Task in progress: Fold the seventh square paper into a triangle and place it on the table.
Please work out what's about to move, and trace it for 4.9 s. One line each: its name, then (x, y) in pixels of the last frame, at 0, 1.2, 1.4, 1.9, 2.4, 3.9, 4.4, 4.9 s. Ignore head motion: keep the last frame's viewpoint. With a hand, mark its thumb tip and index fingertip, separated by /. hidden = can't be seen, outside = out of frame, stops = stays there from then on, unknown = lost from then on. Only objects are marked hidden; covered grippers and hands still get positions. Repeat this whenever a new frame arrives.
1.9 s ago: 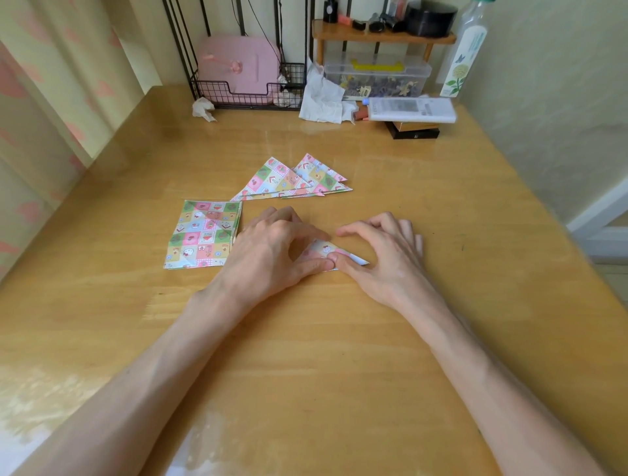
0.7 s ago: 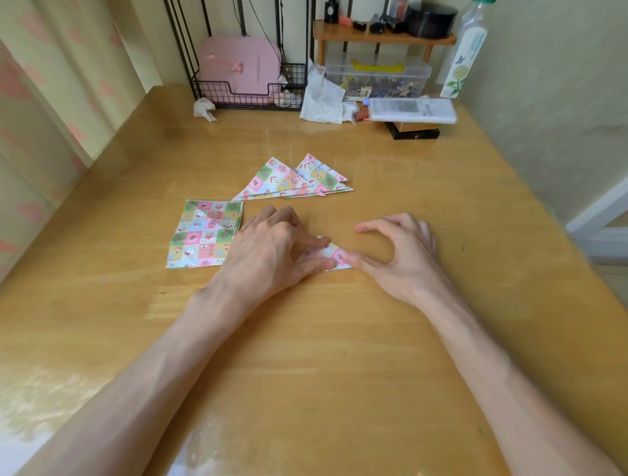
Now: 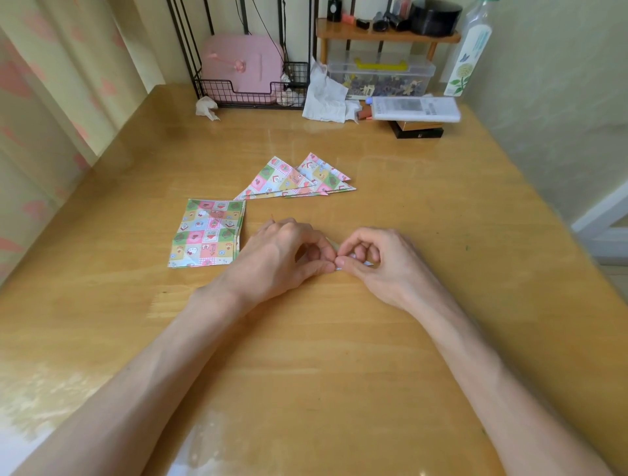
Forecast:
left hand: (338, 264)/(331, 257) (298, 273)/(296, 261) (291, 243)/(292, 236) (309, 276)/(299, 263) (266, 241)/(301, 255) (297, 262)/(317, 250) (317, 270)/(315, 247) (316, 269)/(328, 249)
right hand: (338, 261)/(341, 259) (318, 262)/(340, 264) (317, 260)/(341, 265) (305, 261)/(328, 259) (292, 265)/(323, 266) (301, 260)/(323, 256) (309, 259)/(332, 228) (331, 251)/(339, 222)

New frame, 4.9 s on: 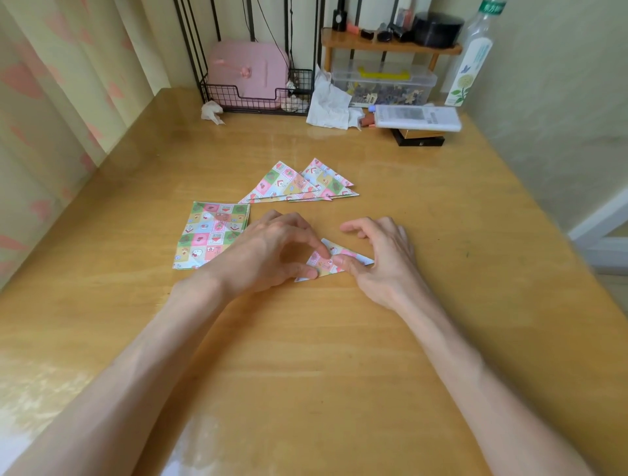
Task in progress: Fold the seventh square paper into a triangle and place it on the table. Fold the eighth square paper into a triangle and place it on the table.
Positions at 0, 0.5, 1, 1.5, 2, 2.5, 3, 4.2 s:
pastel patchwork origami paper (seventh): (329, 260) (330, 260) (329, 260) (331, 260) (328, 255) (321, 237) (319, 180) (322, 184)
left hand: (319, 273)/(331, 253) (318, 274)/(330, 255) (318, 273)/(330, 254) (318, 274)/(330, 255) (327, 261)/(327, 224) (327, 226)/(313, 243) (258, 186)/(268, 179) (186, 171)/(205, 161)
right hand: (334, 256)/(343, 227) (344, 252)/(352, 231) (351, 251)/(355, 237) (356, 251)/(354, 242) (346, 249)/(349, 245) (349, 233)/(354, 236) (342, 175)/(347, 180) (219, 243)/(225, 241)

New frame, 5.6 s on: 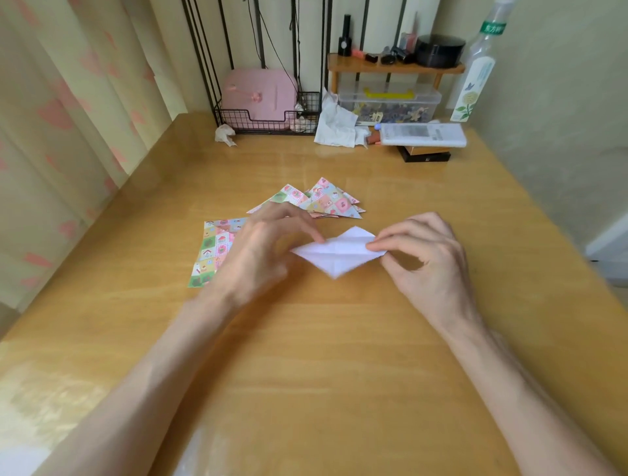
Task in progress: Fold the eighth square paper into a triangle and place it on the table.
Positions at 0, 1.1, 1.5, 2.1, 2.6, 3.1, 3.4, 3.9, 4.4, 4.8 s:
pastel patchwork origami paper (eighth): (341, 251) (333, 269) (333, 270) (354, 261) (365, 276) (368, 271) (366, 274) stops
left hand: (285, 256)/(320, 239) (280, 254)/(312, 261) (335, 305)/(332, 269) (330, 273)/(330, 273) (336, 282)/(327, 284) (346, 283)/(331, 293) (349, 286)/(323, 293) (349, 286)/(318, 293) stops
right hand: (389, 249)/(376, 244) (386, 276)/(379, 276) (383, 281)/(373, 276) (361, 285)/(364, 283) (361, 283)/(374, 299) (367, 273)/(370, 280) (364, 268)/(364, 271) (363, 267)/(358, 267) (362, 268)/(358, 268) (366, 267)/(352, 269)

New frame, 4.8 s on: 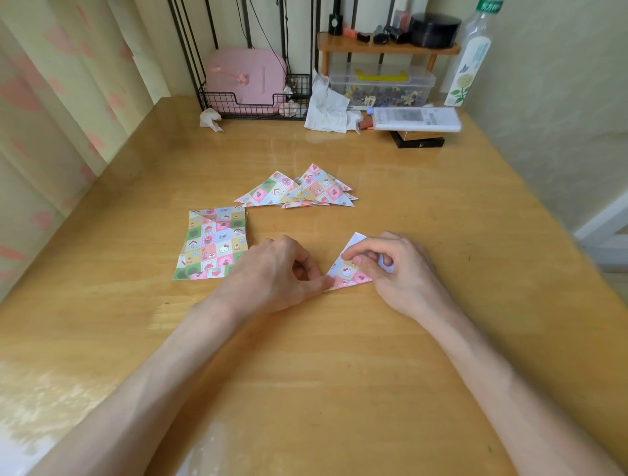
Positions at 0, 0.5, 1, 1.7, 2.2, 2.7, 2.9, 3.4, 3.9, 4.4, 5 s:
left hand: (337, 277)/(310, 286) (332, 281)/(318, 276) (339, 284)/(336, 274) (338, 289)/(338, 274) (337, 289)/(338, 274) (330, 289)/(338, 274) (322, 283)/(338, 272) (335, 284)/(338, 273) (336, 287)/(336, 270) (324, 287)/(332, 271) (311, 275)/(333, 270)
right hand: (358, 256)/(344, 258) (357, 258)/(348, 258) (358, 257)/(348, 258) (357, 259)/(347, 255) (357, 258)/(348, 257) (357, 257)/(351, 258) (350, 258)/(350, 260) (333, 277)/(351, 258) (333, 278)/(352, 258) (326, 283)/(352, 258) (324, 279)/(351, 257)

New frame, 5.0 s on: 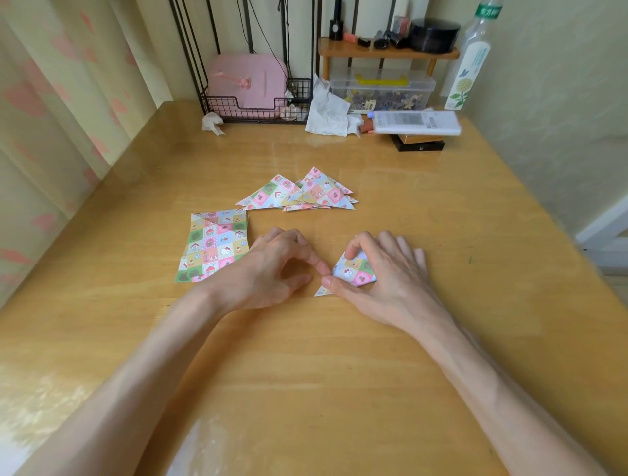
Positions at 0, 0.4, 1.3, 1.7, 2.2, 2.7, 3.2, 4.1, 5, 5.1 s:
left hand: (312, 277)/(333, 273) (332, 293)/(332, 270) (342, 294)/(347, 268) (347, 288)/(340, 270) (348, 286)/(352, 266) (348, 285)/(351, 266) (341, 291)/(348, 264) (310, 276)/(333, 275) (308, 278)/(334, 276) (316, 282)/(334, 277)
right hand: (325, 281)/(352, 259) (325, 281)/(352, 260) (336, 275)/(353, 259) (340, 274)/(353, 247) (356, 269)/(370, 239) (372, 266)/(384, 234) (377, 267)/(384, 235) (319, 289)/(350, 278) (317, 286)/(339, 275) (319, 285)/(341, 270)

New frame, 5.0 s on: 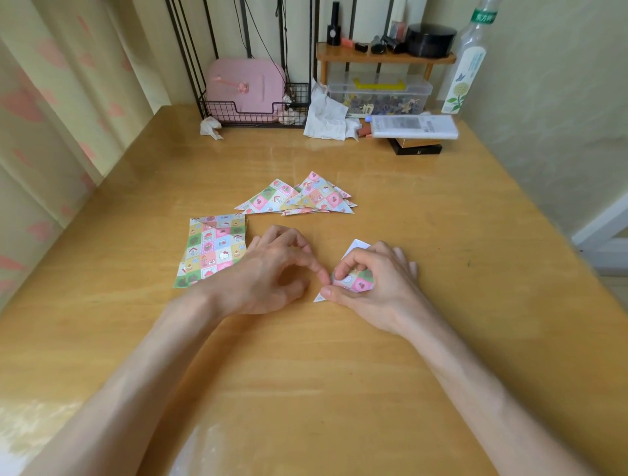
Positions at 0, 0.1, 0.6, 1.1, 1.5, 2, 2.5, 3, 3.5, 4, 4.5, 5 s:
pastel patchwork origami paper (eighth): (355, 272) (354, 272) (359, 270) (363, 269) (365, 266) (366, 265) (350, 257) (334, 272) (326, 281) stops
left hand: (307, 282)/(334, 281) (316, 286)/(333, 281) (341, 301)/(335, 284) (345, 295)/(332, 285) (344, 295)/(334, 285) (345, 294)/(334, 283) (343, 277)/(340, 255) (316, 275)/(323, 273) (315, 301)/(324, 289) (315, 303)/(317, 298) (324, 305)/(316, 297) (321, 309)/(316, 298)
right hand: (317, 290)/(339, 279) (319, 290)/(340, 275) (333, 283)/(352, 243) (347, 280)/(365, 243) (359, 281)/(383, 235) (373, 275)/(384, 250) (378, 253)/(374, 244) (351, 294)/(347, 284) (336, 322)/(332, 314) (333, 299)/(339, 304) stops

